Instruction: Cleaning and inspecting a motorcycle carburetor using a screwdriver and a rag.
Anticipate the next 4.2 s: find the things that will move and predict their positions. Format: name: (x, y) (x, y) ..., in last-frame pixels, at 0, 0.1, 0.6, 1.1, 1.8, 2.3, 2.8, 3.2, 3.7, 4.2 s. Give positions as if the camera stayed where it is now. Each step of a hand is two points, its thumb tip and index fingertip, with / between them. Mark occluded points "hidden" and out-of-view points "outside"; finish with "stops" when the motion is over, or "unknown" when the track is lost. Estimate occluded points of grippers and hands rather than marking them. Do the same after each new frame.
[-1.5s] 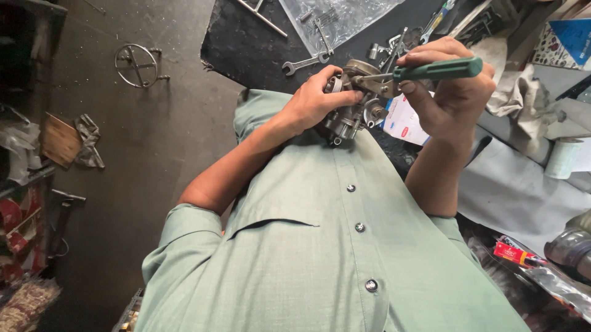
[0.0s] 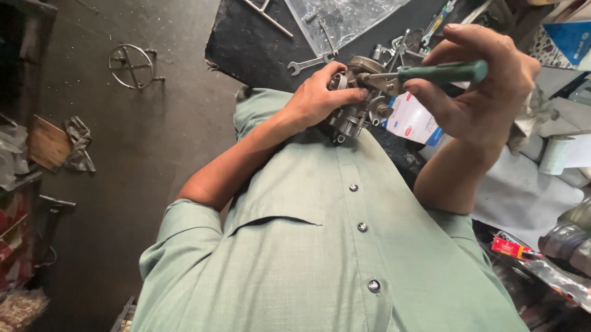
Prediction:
metal carburetor: (358, 100) (359, 98) (354, 94) (353, 94) (351, 81) (361, 80) stops
green-handled screwdriver: (425, 74) (425, 76) (420, 90) (415, 116) (395, 138) (382, 141) (383, 145) (380, 144) (407, 142) (402, 136)
left hand: (362, 94)/(351, 78) (363, 94)/(350, 77) (358, 92)/(341, 70) (359, 96)/(342, 67) (354, 101)/(337, 59) (358, 100)/(345, 56) stops
right hand: (406, 79)/(452, 31) (411, 79)/(454, 34) (423, 103)/(458, 77) (419, 127)/(436, 107) (398, 149)/(416, 148) (390, 150)/(395, 145) (379, 152)/(391, 146) (383, 149)/(389, 148) (400, 144)/(415, 146) (395, 138)/(411, 140)

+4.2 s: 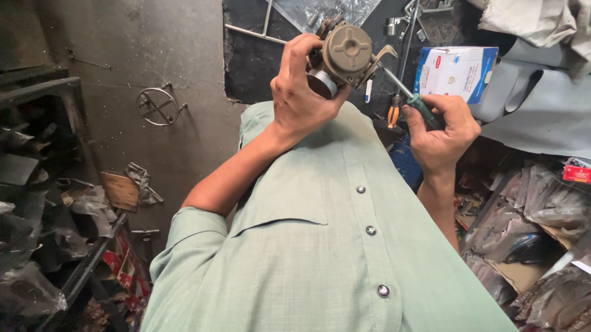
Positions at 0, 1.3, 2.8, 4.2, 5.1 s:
green-handled screwdriver: (413, 99) (409, 97) (409, 98) (412, 84) (412, 80)
left hand: (349, 79)/(318, 40) (347, 79)/(320, 40) (347, 79)/(319, 41) (352, 83)/(321, 53) (349, 81)/(317, 57)
right hand: (405, 104)/(424, 100) (407, 103)/(421, 103) (402, 103)/(426, 103) (401, 101)/(427, 80) (413, 89)/(426, 81)

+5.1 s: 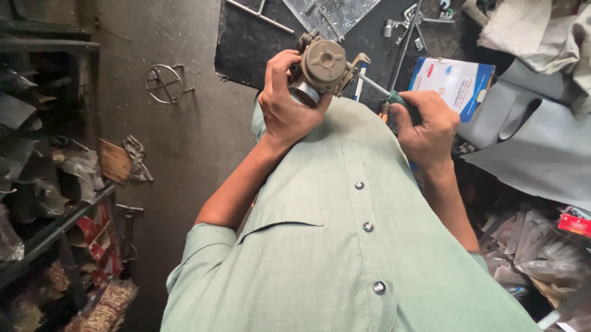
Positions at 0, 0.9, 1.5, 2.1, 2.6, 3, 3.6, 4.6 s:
green-handled screwdriver: (390, 95) (387, 98) (383, 115) (380, 115) (380, 117) (378, 116) (377, 114) (401, 105)
right hand: (390, 104)/(403, 98) (380, 110)/(403, 97) (385, 118)/(396, 111) (376, 123)/(392, 114) (368, 128)/(388, 110) (371, 124)/(384, 105) (373, 122)/(390, 114) (397, 109)/(413, 109)

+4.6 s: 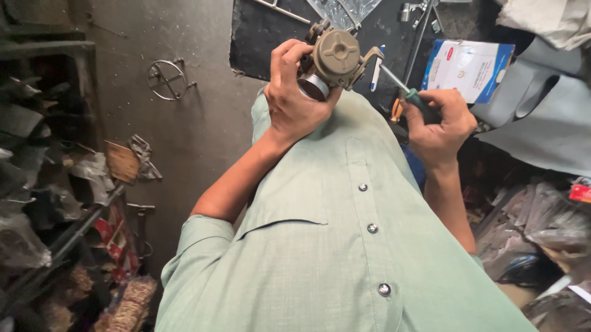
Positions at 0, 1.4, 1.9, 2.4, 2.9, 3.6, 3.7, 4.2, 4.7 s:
metal carburetor: (334, 59) (345, 57) (348, 59) (352, 62) (353, 62) (354, 63) (353, 64) (349, 61) (346, 60)
green-handled screwdriver: (409, 93) (410, 99) (417, 102) (417, 105) (411, 103) (413, 104) (411, 104) (412, 113) (397, 117)
left hand: (338, 81)/(308, 45) (348, 81)/(324, 39) (349, 83)/(328, 41) (352, 83)/(333, 41) (352, 83)/(334, 41) (352, 84)/(334, 43) (351, 83)/(334, 42) (350, 82)/(329, 41) (348, 81)/(325, 40)
right hand: (404, 98)/(422, 97) (399, 103)/(415, 107) (400, 104)/(417, 109) (390, 113)/(418, 98) (394, 108)/(411, 107) (385, 112)/(414, 103) (392, 107)/(413, 108) (396, 115)/(413, 110) (380, 122)/(398, 116)

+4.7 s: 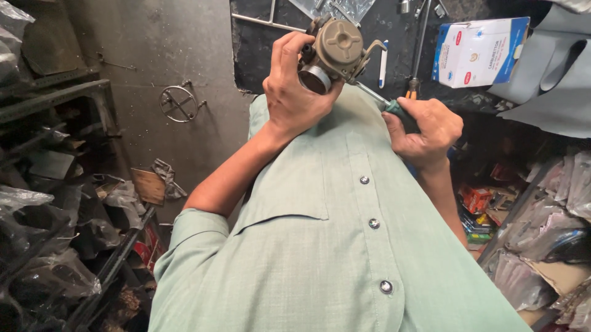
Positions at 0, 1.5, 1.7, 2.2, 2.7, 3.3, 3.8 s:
metal carburetor: (336, 52) (334, 51) (334, 52) (328, 48) (321, 55) (315, 39) (316, 46)
green-handled screwdriver: (389, 105) (379, 105) (377, 105) (406, 83) (413, 48) (400, 43) (400, 43)
long screwdriver with orange and black handle: (419, 46) (419, 46) (419, 46) (419, 46) (419, 46) (422, 56) (303, 68)
left hand: (342, 73)/(310, 35) (336, 73)/(310, 35) (337, 74)/(311, 37) (335, 69)/(308, 30) (322, 59)/(301, 34) (313, 41)/(305, 16) (313, 48)/(305, 29)
right hand: (382, 110)/(400, 101) (371, 109)/(388, 98) (370, 111)/(385, 99) (391, 90)/(396, 79) (402, 74)/(422, 64) (409, 111)/(416, 104) (417, 120)/(427, 95)

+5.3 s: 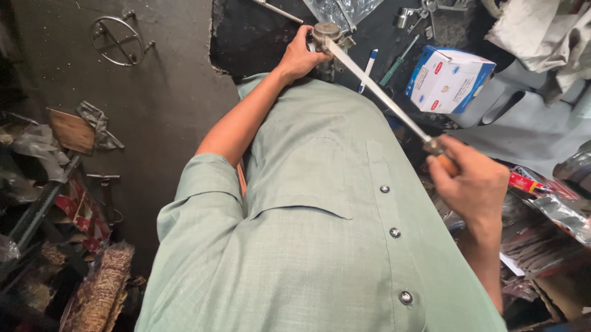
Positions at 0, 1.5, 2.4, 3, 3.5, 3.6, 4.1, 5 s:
metal carburetor: (329, 44) (334, 42) (334, 42) (334, 42) (334, 42) (334, 42) (336, 53) (329, 62)
long screwdriver with orange and black handle: (390, 104) (473, 122) (385, 73) (366, 86) (362, 68) (390, 77) (432, 85) (412, 80)
left hand: (330, 56)/(314, 29) (329, 42)/(294, 39) (336, 76)/(304, 74) (336, 89)/(309, 84) (362, 97)/(366, 79) (356, 89)/(360, 73) (354, 58)/(334, 30) (338, 65)/(319, 31)
right hand: (432, 155)/(441, 137) (400, 105)/(412, 82) (392, 104)/(398, 83) (383, 122)/(382, 102) (372, 120)/(374, 93) (384, 132)/(385, 101) (446, 156)/(450, 140) (447, 147)/(449, 132)

